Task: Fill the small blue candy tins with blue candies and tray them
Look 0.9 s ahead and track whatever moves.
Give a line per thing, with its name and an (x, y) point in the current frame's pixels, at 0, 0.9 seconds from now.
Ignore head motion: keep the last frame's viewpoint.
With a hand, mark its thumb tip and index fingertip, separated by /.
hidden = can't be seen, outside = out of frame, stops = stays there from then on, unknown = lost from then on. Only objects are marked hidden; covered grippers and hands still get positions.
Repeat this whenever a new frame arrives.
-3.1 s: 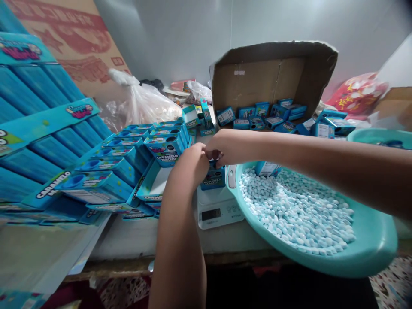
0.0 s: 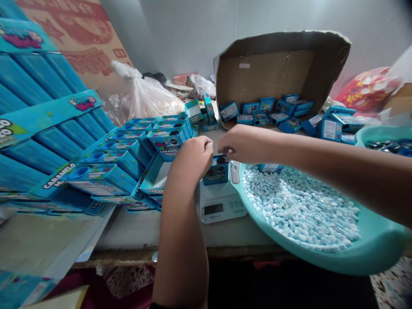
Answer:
left hand: (212, 143)/(216, 149) (232, 163)/(234, 150)
right hand: (230, 157)/(230, 160) (265, 169)/(261, 172)

